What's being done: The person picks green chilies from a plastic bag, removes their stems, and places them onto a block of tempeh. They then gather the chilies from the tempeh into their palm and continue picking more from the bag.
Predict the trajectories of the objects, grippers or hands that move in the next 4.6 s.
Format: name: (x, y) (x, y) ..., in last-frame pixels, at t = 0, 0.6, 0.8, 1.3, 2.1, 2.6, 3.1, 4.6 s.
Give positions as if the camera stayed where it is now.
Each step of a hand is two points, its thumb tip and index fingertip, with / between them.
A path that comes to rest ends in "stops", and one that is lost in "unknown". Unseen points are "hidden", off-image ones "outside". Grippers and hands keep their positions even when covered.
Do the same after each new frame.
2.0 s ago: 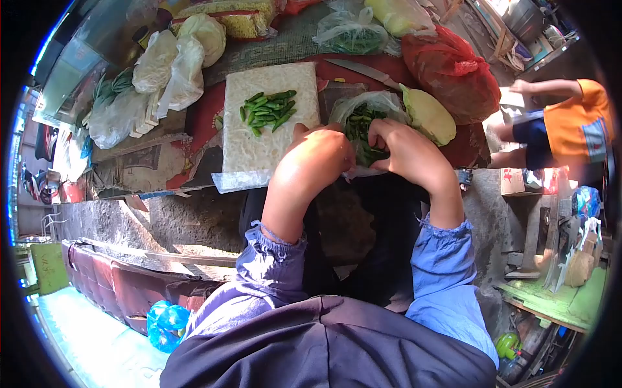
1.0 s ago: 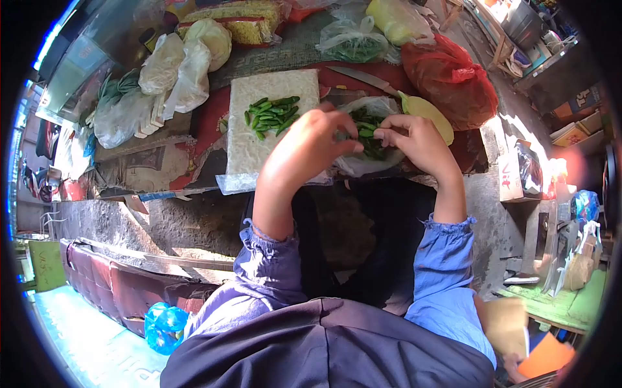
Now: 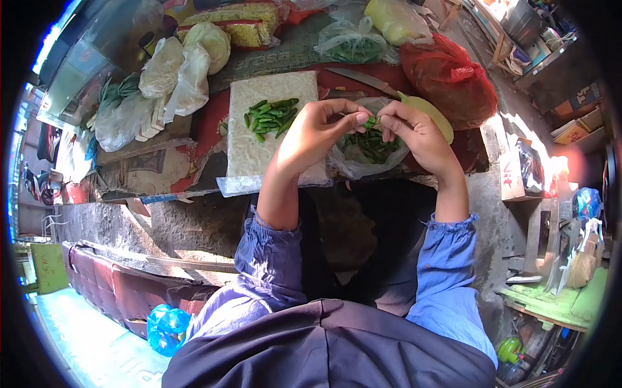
small green chili: (369, 122) (359, 105) (359, 105) (357, 101) (376, 109) (330, 81) hidden hidden
small green chili: hidden hidden hidden hidden (377, 116) (334, 87) hidden hidden
left hand: (365, 117)/(364, 116) (356, 109)/(356, 101) (355, 106)/(354, 101) (354, 103)/(360, 97) (372, 110)/(374, 108) (322, 81)/(335, 70) (304, 83)/(320, 77) (359, 96)/(373, 104)
right hand: (381, 121)/(379, 124) (379, 152)/(378, 144) (376, 156)/(377, 147) (375, 134)/(382, 123) (387, 113)/(390, 101) (401, 121)/(397, 111) (395, 142)/(400, 134) (378, 115)/(385, 105)

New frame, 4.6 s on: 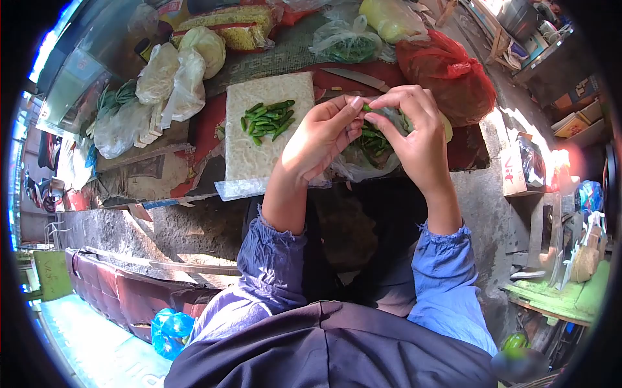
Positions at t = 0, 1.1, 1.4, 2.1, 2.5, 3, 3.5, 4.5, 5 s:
small green chili: hidden (312, 100) (319, 106) (333, 112) hidden hidden hidden hidden hidden
small green chili: hidden (312, 105) (319, 111) (335, 117) hidden hidden hidden hidden hidden
left hand: (354, 96)/(368, 104) (301, 87)/(318, 76) (308, 88)/(326, 78) (314, 89)/(334, 82) (265, 72)/(264, 89) (268, 86)/(265, 89) (267, 86)/(264, 90) (255, 85)/(256, 86) (373, 124)/(376, 104)
right hand: (373, 114)/(380, 104) (405, 101)/(410, 99) (368, 68)/(365, 63) (348, 105)/(347, 97) (397, 129)/(402, 132) (393, 144)/(402, 139) (385, 147)/(392, 142) (377, 129)/(377, 118) (377, 111)/(378, 112)

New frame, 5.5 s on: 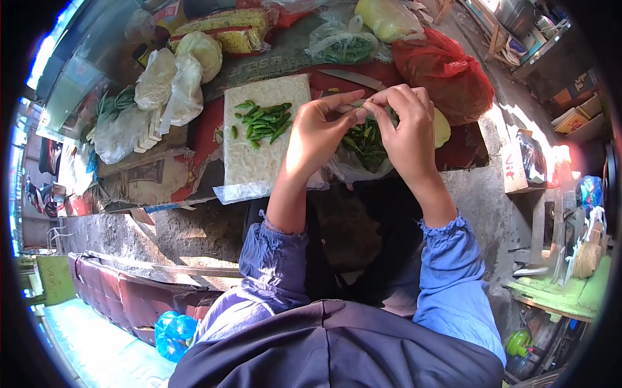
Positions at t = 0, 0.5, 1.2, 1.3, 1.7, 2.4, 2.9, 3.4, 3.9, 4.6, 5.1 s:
left hand: (357, 114)/(359, 94) (358, 102)/(356, 81) (364, 107)/(358, 88) (366, 107)/(358, 88) (364, 105)/(350, 96) (356, 104)/(354, 88) (357, 108)/(364, 107) (360, 112)/(362, 104) (358, 109)/(362, 96) (357, 118)/(361, 111) (367, 109)/(369, 103)
right hand: (370, 106)/(377, 105) (382, 101)/(378, 92) (377, 103)/(376, 99) (378, 102)/(377, 99) (377, 96)/(372, 100) (373, 105)/(372, 98) (372, 108)/(370, 99) (373, 105)/(377, 101) (376, 98)/(378, 96) (369, 116)/(377, 106) (375, 112)/(387, 107)

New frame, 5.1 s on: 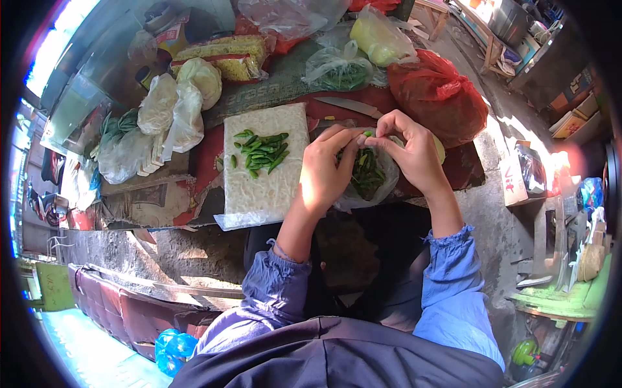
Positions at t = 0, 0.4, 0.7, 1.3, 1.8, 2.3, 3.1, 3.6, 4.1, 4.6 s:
short green chili: (368, 134) (336, 118) (259, 121) hidden hidden (250, 127) stops
small green chili: hidden hidden hidden hidden hidden (363, 148) (332, 124) hidden hidden hidden
left hand: (360, 139)/(362, 133) (330, 124)/(332, 118) (260, 127)/(259, 114) (254, 133)/(256, 127) (255, 120)/(257, 110) (358, 163)/(356, 135) (329, 131)/(334, 113) (269, 129)/(269, 116) (263, 133)/(266, 122) (299, 118)/(301, 106)
right hand: (368, 142)/(380, 136) (377, 136)/(387, 134) (369, 161)/(372, 153) (391, 168)/(394, 171) (380, 172)/(380, 165) (370, 144)/(368, 141) (382, 137)/(378, 133) (381, 153)/(374, 151) (379, 164)/(379, 157) (379, 140)/(379, 136)

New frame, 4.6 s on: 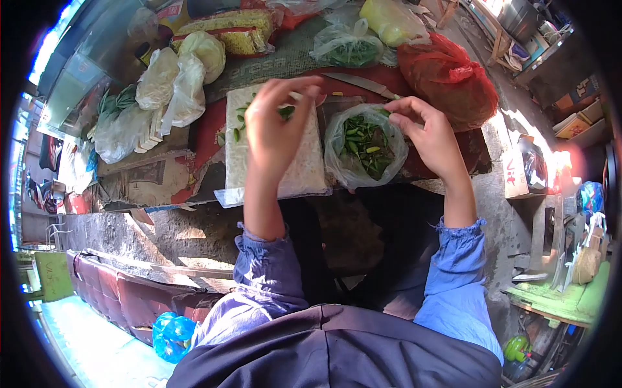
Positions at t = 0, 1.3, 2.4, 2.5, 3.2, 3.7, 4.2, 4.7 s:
small green chili: (385, 113) (357, 106) hidden hidden hidden hidden hidden hidden
left hand: (310, 89)/(312, 77) (351, 108)/(355, 105) (268, 102)/(264, 100) (268, 101)/(263, 99) (263, 92)/(255, 93) stops
right hand: (391, 117)/(391, 113) (393, 118)/(391, 111) (386, 161)/(381, 153) (385, 160)/(381, 151) (375, 152)/(373, 138) (384, 141)/(376, 139) (375, 143)/(369, 131) (365, 139)/(363, 128)

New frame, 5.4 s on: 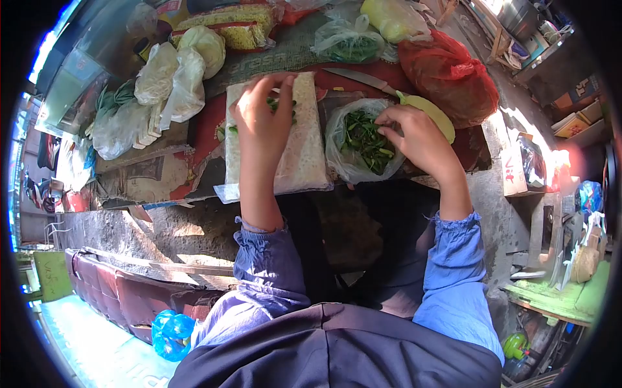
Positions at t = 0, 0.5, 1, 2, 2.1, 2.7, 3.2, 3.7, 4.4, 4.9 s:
left hand: (289, 78)/(285, 74) (367, 125)/(364, 111) (348, 104)/(341, 102) (340, 105)/(332, 99) (338, 105)/(331, 99) (335, 104)/(328, 98) (365, 118)/(354, 97) (367, 105)/(362, 101) (330, 154)/(336, 118) (371, 114)/(364, 105)
right hand: (383, 131)/(384, 123) (383, 118)/(387, 115) (382, 121)/(379, 116) (375, 115)/(364, 104) (375, 116)/(364, 105) (346, 108)/(346, 100) (377, 93)/(380, 90) (379, 94)/(381, 98) (387, 91)/(390, 96) (374, 102)/(373, 102)

